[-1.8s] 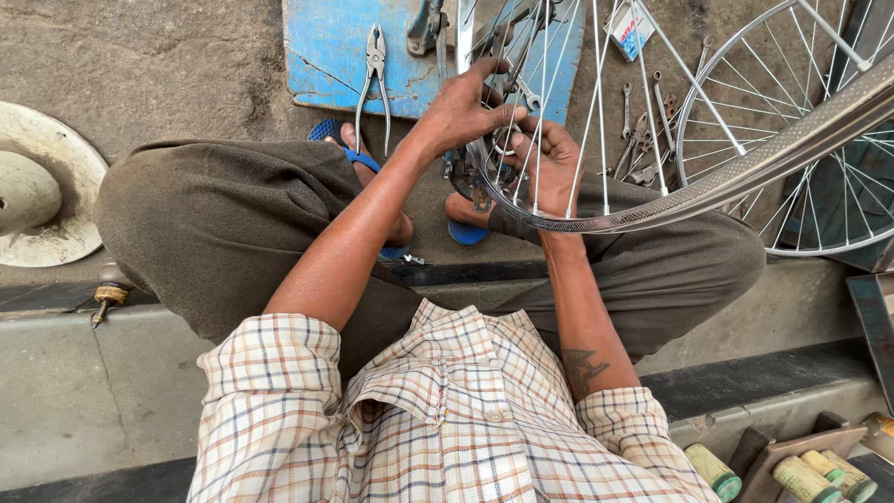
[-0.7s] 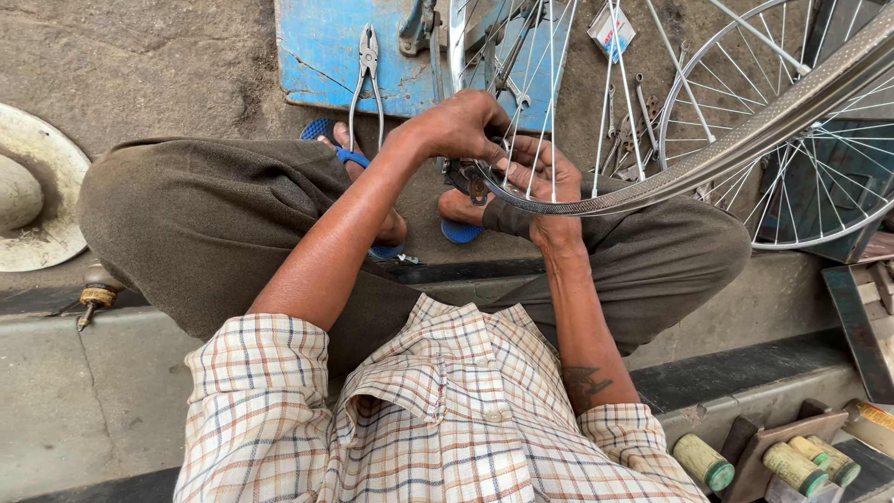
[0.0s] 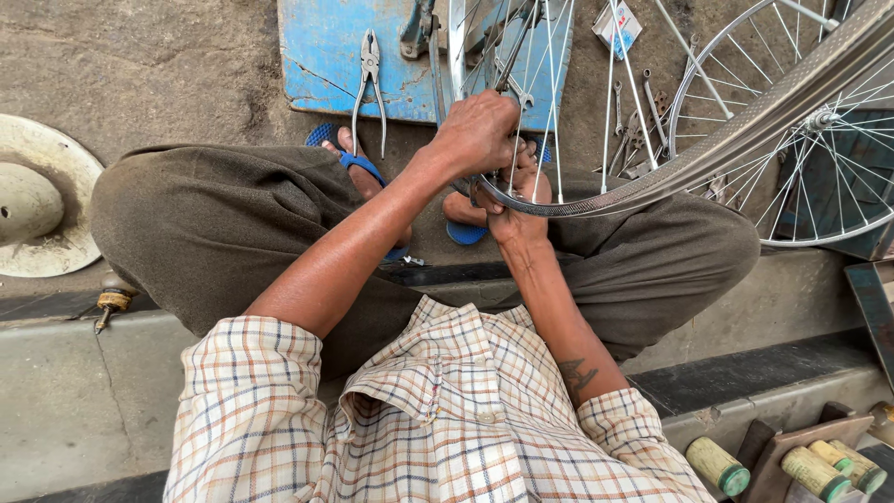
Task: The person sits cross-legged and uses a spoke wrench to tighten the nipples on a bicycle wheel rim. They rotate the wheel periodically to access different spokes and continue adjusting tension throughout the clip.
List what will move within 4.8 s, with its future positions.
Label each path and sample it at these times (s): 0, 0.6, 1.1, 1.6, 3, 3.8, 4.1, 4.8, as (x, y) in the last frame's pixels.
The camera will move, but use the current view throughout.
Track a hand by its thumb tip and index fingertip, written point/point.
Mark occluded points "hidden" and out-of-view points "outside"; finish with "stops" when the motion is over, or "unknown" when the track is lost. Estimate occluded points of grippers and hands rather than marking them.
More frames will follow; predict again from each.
round metal spoke wrench: (507, 156) (511, 158) (509, 163) (506, 168) (482, 134) (494, 160) (485, 154) (483, 135)
left hand: (507, 142)/(492, 139) (510, 167)/(517, 152) (512, 154)/(490, 130) (505, 59)/(474, 13) (502, 109)/(485, 44) (507, 116)/(488, 63) (498, 112)/(487, 60) (496, 112)/(486, 60)
right hand: (525, 149)/(510, 150) (526, 179)/(510, 147) (503, 167)/(496, 133) (510, 159)/(509, 146) (473, 138)/(494, 138) (512, 167)/(483, 139) (502, 164)/(480, 139) (469, 151)/(479, 134)

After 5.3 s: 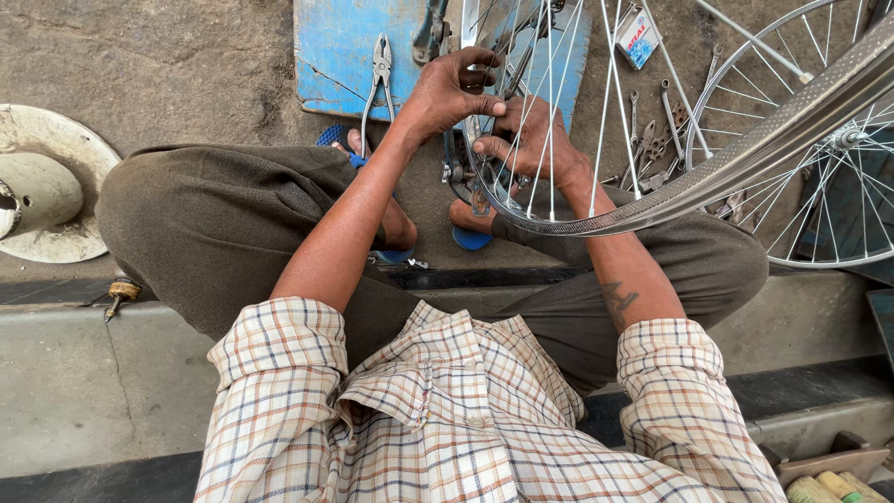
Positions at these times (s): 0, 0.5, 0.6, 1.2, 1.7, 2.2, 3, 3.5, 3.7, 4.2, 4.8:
round metal spoke wrench: (483, 131) (488, 148) (486, 147) (487, 139) (498, 157) (579, 164) (553, 165) (512, 150) (500, 142) (484, 139) (489, 153)
left hand: (502, 113)/(494, 52) (503, 116)/(494, 57) (503, 115)/(496, 56) (502, 115)/(495, 57) (501, 112)/(491, 53) (492, 52)/outside (513, 86)/(499, 37) (508, 97)/(497, 34) (507, 107)/(499, 48) (510, 110)/(498, 49) (509, 110)/(503, 56)
right hand: (475, 150)/(501, 142) (498, 164)/(499, 156) (497, 162)/(493, 143) (495, 166)/(486, 137) (503, 160)/(503, 147) (581, 169)/(589, 160) (559, 174)/(565, 162) (518, 158)/(516, 143) (506, 145)/(506, 126) (494, 145)/(485, 131) (490, 148)/(485, 137)

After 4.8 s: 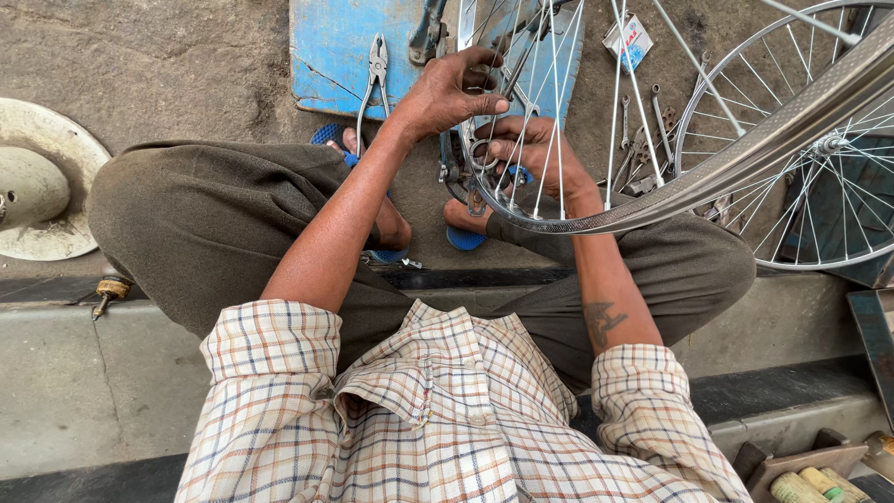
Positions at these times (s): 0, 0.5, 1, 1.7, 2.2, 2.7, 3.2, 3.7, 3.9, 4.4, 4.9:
chrome bicycle wheel with knurled rim: (637, 101) (628, 99) (628, 100) (624, 104) (616, 100) (615, 95) (616, 90) stops
round metal spoke wrench: (483, 154) (483, 156) (485, 149) (519, 165) (500, 155) (493, 165) (496, 163) (503, 168) (530, 185) (491, 157) (492, 158)
left hand: (503, 110)/(496, 56) (502, 111)/(494, 59) (502, 115)/(494, 59) (509, 119)/(495, 66) (515, 126)/(500, 74) (516, 122)/(499, 74) (519, 121)/(503, 73) (527, 122)/(504, 76) (525, 122)/(502, 81) (529, 119)/(510, 90) (529, 111)/(516, 90)
right hand: (484, 148)/(479, 137) (495, 157)/(485, 138) (492, 161)/(482, 144) (524, 168)/(529, 155) (507, 156)/(514, 140) (502, 161)/(502, 148) (510, 157)/(498, 145) (511, 165)/(503, 154) (528, 177)/(529, 163) (493, 148)/(500, 126) (494, 153)/(499, 142)

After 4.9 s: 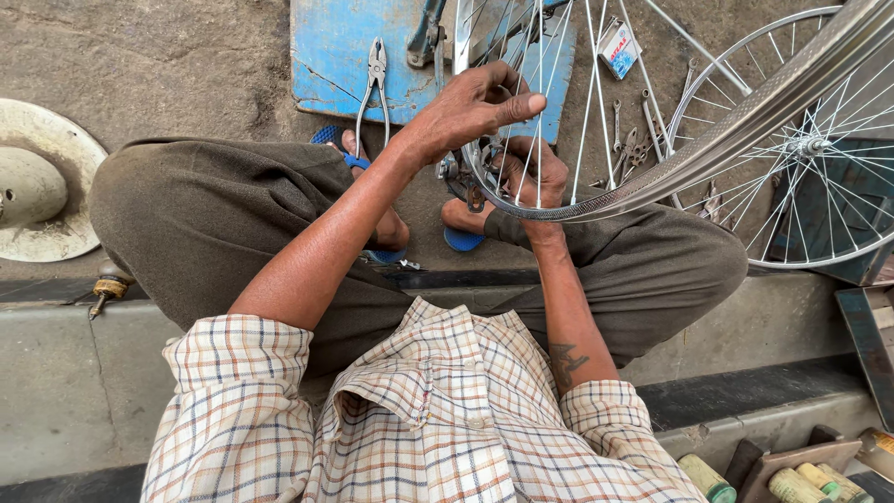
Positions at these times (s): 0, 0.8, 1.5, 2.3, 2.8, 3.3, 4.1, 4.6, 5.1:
chrome bicycle wheel with knurled rim: (617, 91) (613, 82) (613, 94) (618, 107) (663, 94) (577, 99) (583, 94) (521, 65) (460, 55)
round metal spoke wrench: (496, 162) (502, 188) (536, 158) (578, 177) (561, 174) hidden hidden hidden hidden
left hand: (532, 115)/(519, 96) (511, 168)/(497, 162) (530, 104)/(506, 52) (478, 36)/(460, 11) (662, 193)/(694, 42) (433, 131)/(465, 131) (442, 100)/(467, 67) (440, 119)/(434, 76) (426, 147)/(384, 80)
right hand: (498, 157)/(503, 147) (519, 164)/(503, 163) (534, 161)/(533, 147) (582, 179)/(582, 169) (569, 176)/(570, 164) (533, 182)/(531, 176) (520, 187)/(508, 172) (486, 169)/(481, 154) (469, 180)/(465, 162)

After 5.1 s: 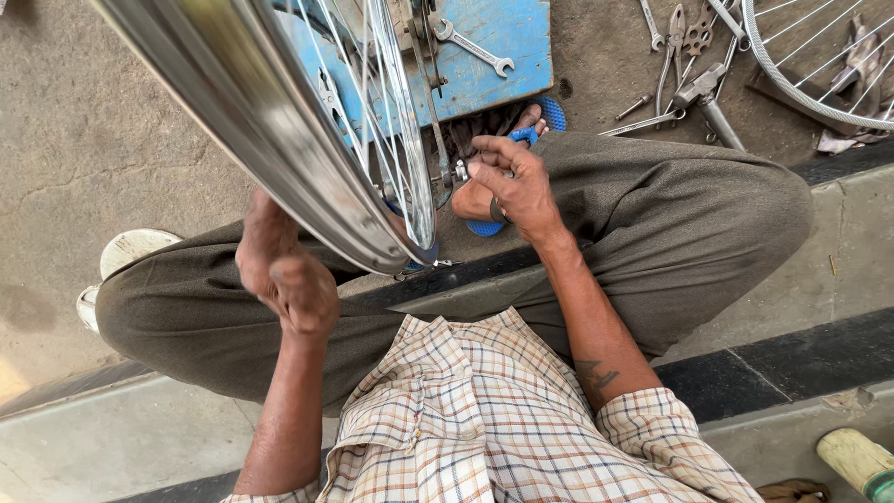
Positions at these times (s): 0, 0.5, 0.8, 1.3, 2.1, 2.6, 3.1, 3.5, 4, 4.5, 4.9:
chrome bicycle wheel with knurled rim: (314, 112) (314, 111) (317, 112) (298, 132) (296, 127) (326, 114) (293, 125) (295, 124) (292, 120) (369, 100) (532, 62)
round metal spoke wrench: hidden (499, 183) (493, 181) (466, 179) (463, 185) (468, 183) (464, 185) (465, 181) (465, 182) (458, 165) (451, 147)
left hand: (284, 246)/(266, 171) (410, 297)/(271, 194) (413, 275)/(371, 186) (397, 286)/(398, 262) (426, 275)/(405, 218) (429, 309)/(379, 239) (414, 264)/(408, 224) (421, 261)/(406, 220) (429, 255)/(416, 212) (338, 155)/(333, 119) (445, 107)/(416, 48)
right hand: (476, 169)/(476, 144) (464, 182)/(464, 157) (463, 174)/(461, 157) (462, 171)/(459, 158) (457, 167)/(459, 165) (461, 166)/(462, 165) (458, 167)/(459, 164) (459, 165)/(460, 164) (458, 164)/(461, 162) (479, 144)/(482, 136) (457, 157)/(460, 122)

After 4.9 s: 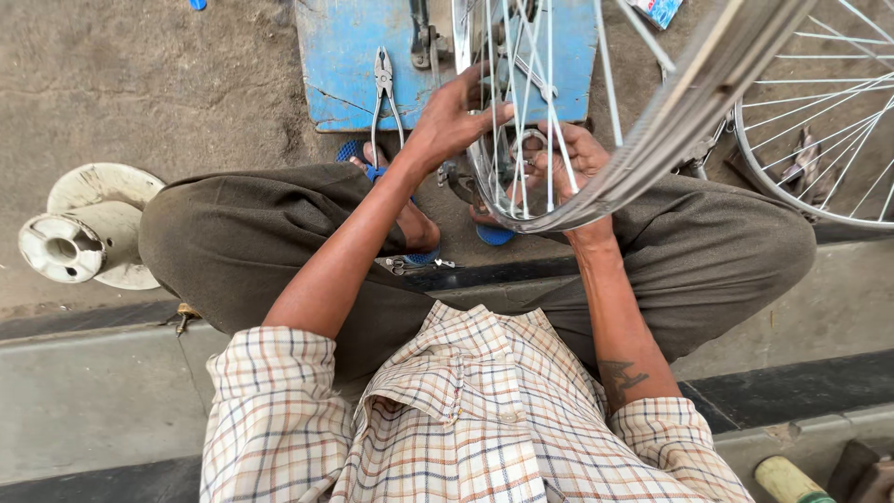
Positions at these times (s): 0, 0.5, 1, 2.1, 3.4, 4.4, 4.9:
chrome bicycle wheel with knurled rim: (594, 95) (637, 88) (640, 81) (647, 69) (631, 76) (638, 61) (642, 58)
round metal spoke wrench: (529, 145) (509, 147) (501, 156) (507, 163) (502, 157) (535, 150) (553, 147)
left hand: (514, 114)/(488, 61) (527, 112)/(511, 67) (530, 107)/(510, 61) (533, 106)/(513, 58) (503, 135)/(505, 122) (529, 138)/(514, 128) (522, 79)/(508, 56)
right hand: (537, 154)/(539, 126) (517, 141)/(520, 125) (506, 156)/(495, 138) (502, 165)/(517, 156) (499, 169)/(511, 148) (527, 148)/(521, 138) (557, 153)/(556, 135)

